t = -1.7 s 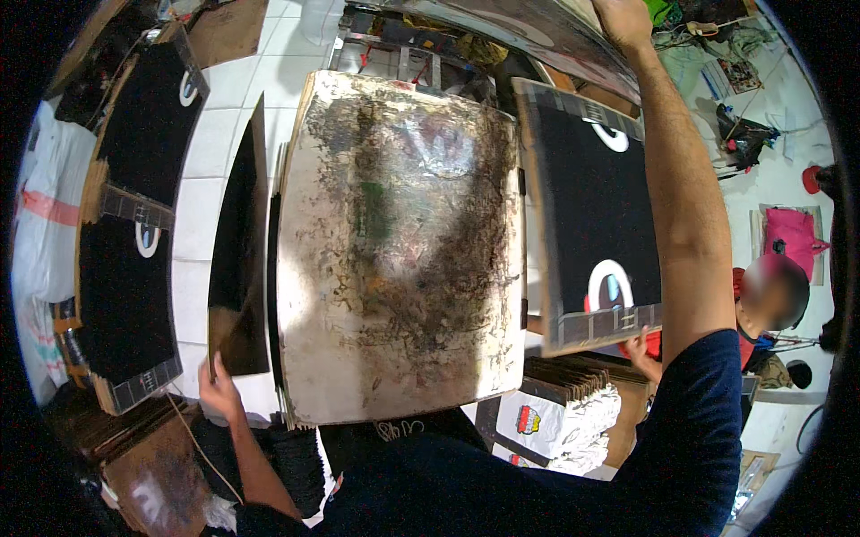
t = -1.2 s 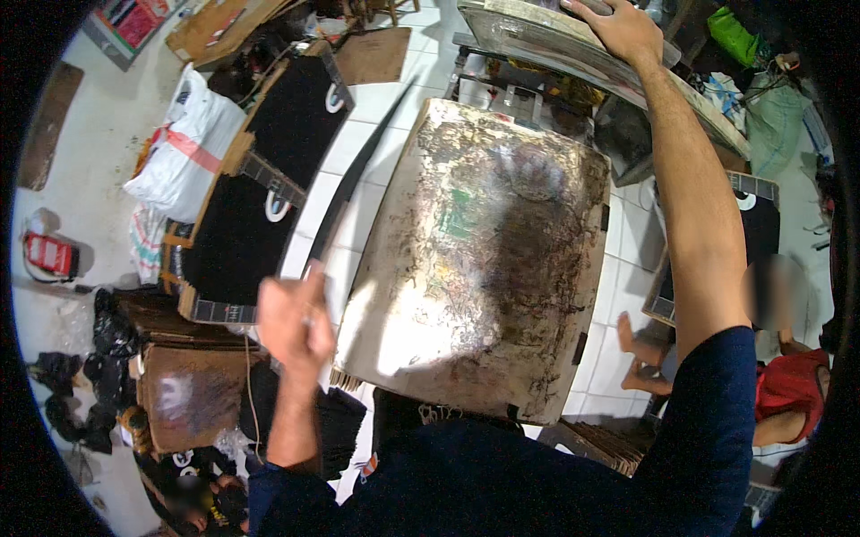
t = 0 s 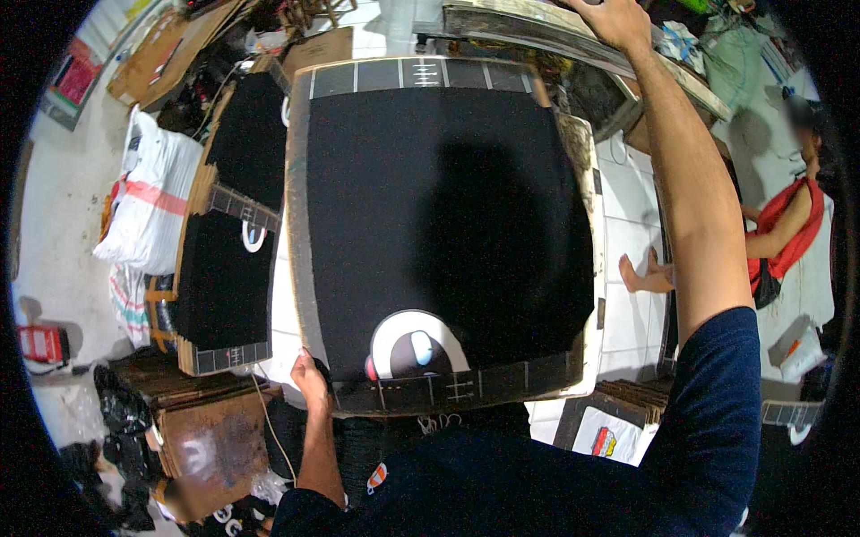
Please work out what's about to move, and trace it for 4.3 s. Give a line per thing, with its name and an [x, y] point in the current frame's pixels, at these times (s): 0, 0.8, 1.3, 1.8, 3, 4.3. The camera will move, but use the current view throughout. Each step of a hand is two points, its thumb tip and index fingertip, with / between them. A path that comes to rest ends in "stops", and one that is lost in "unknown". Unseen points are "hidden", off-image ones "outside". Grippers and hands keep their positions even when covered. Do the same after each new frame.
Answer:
hinged screen printing frame: [585, 47] [606, 62] hidden hidden [532, 142] [533, 149]
dark wooden squeegee: hidden hidden hidden hidden [520, 169] [515, 191]
board with black eye-print shirt: [441, 235] [485, 261] [480, 262] [484, 262] [496, 232] [496, 232]
left hand: [303, 347]/[317, 365] [374, 372]/[345, 361] [371, 378]/[341, 367] [373, 369]/[335, 358] [466, 228]/[422, 191] [465, 228]/[421, 189]

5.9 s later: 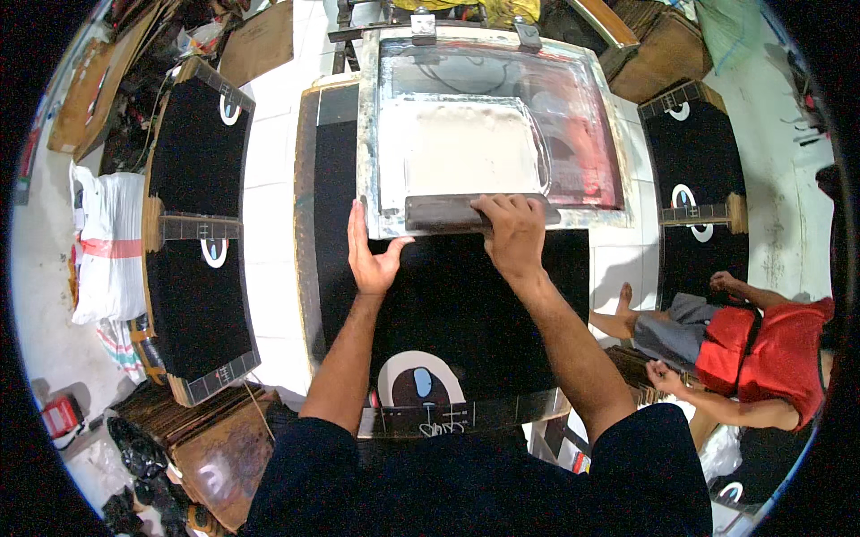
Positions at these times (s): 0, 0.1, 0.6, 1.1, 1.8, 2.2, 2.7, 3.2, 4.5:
hinged screen printing frame: [494, 128] [499, 131] outside outside outside outside outside outside hidden
dark wooden squeegee: [481, 212] [483, 208] outside outside outside outside outside outside hidden
board with black eye-print shirt: hidden hidden hidden [340, 281] [273, 257] [210, 304] [338, 304] [355, 267] [446, 260]
left hand: [408, 236]/[357, 203] [405, 231]/[352, 195] [296, 234]/[268, 226] [345, 383]/[343, 378] [265, 313]/[262, 307] [242, 414]/[234, 405] [503, 375]/[497, 358] [277, 402]/[291, 407] [342, 377]/[307, 372]
right hand: [488, 215]/[480, 196] [479, 220]/[484, 197] outside outside outside outside outside outside unknown

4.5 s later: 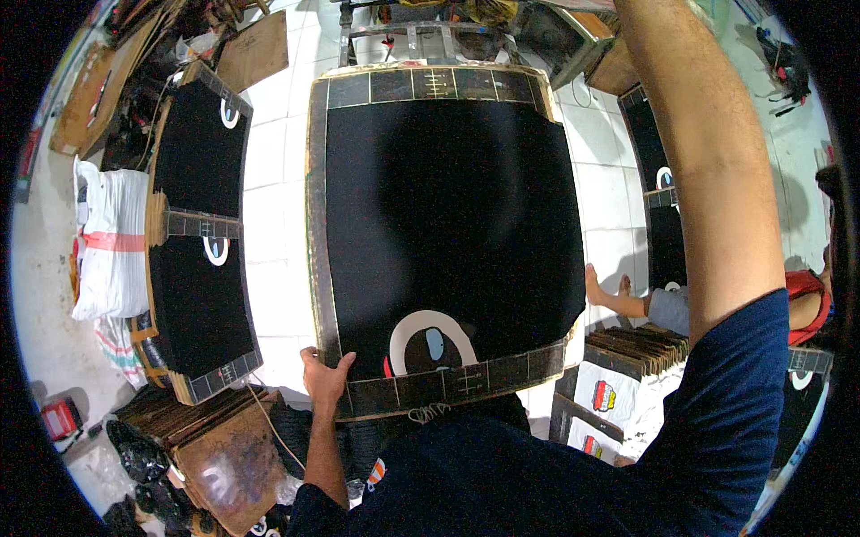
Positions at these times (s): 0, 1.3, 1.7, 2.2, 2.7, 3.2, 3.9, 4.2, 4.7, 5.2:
dark wooden squeegee: hidden [471, 156] [456, 85] [462, 84] [468, 130] [467, 150] [473, 142] [469, 156] [459, 90] [478, 159]
left hand: [351, 355]/[316, 354] [415, 213]/[366, 179] [415, 216]/[366, 184] [413, 218]/[364, 183] [412, 216]/[364, 181] [412, 214]/[363, 181] [413, 208]/[360, 177] [412, 209]/[362, 179] [412, 209]/[362, 181] [410, 184]/[358, 148]
right hand: outside [468, 168]/[469, 148] [452, 96]/[454, 79] [465, 88]/[458, 78] [471, 136]/[465, 118] [476, 157]/[469, 142] [476, 143]/[472, 132] [478, 159]/[475, 138] [459, 104]/[458, 85] [472, 166]/[489, 144]

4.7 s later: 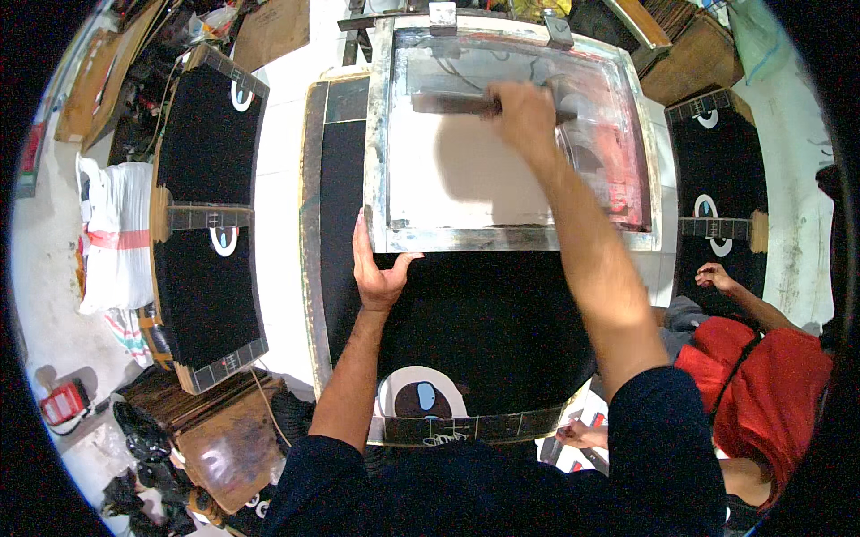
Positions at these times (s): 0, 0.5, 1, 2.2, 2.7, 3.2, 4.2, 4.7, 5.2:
hinged screen printing frame: [511, 134] [527, 130] outside outside outside outside hidden hidden hidden
dark wooden squeegee: [490, 103] [501, 217] outside hidden hidden hidden hidden hidden hidden
board with black eye-print shirt: hidden hidden hidden [281, 267] [381, 313] [391, 249] [457, 282] [460, 271] [463, 261]
left hand: [419, 250]/[361, 218] [414, 234]/[349, 191] [290, 251]/[268, 234] [256, 327]/[251, 323] [521, 484]/[533, 472] [296, 384]/[295, 391] [344, 416]/[325, 412] [343, 398]/[316, 391] [344, 379]/[311, 369]
right hand: [488, 121]/[489, 97] [493, 224]/[517, 200] outside unknown

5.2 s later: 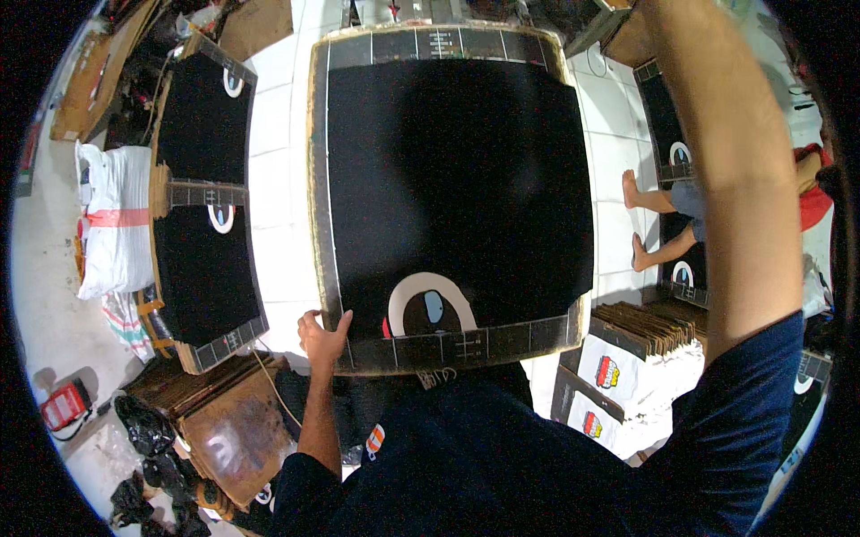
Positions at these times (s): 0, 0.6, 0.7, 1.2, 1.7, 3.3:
dark wooden squeegee: hidden [486, 114] [483, 116] [468, 55] [471, 47] [467, 40]
left hand: [349, 312]/[316, 309] [361, 144]/[384, 156] [393, 153]/[347, 151] [424, 174]/[364, 143] [424, 176]/[368, 141] [415, 170]/[368, 140]
right hand: outside [469, 125]/[478, 104] [472, 126]/[475, 108] [468, 58]/[465, 48] [466, 51]/[464, 36] [461, 46]/[463, 24]

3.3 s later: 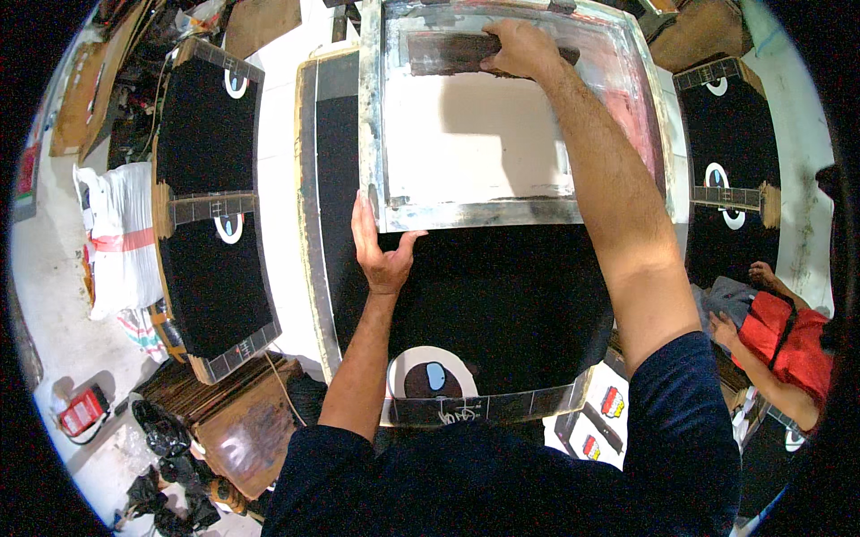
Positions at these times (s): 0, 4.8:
left hand: [422, 227]/[364, 196] [349, 386]/[330, 385]

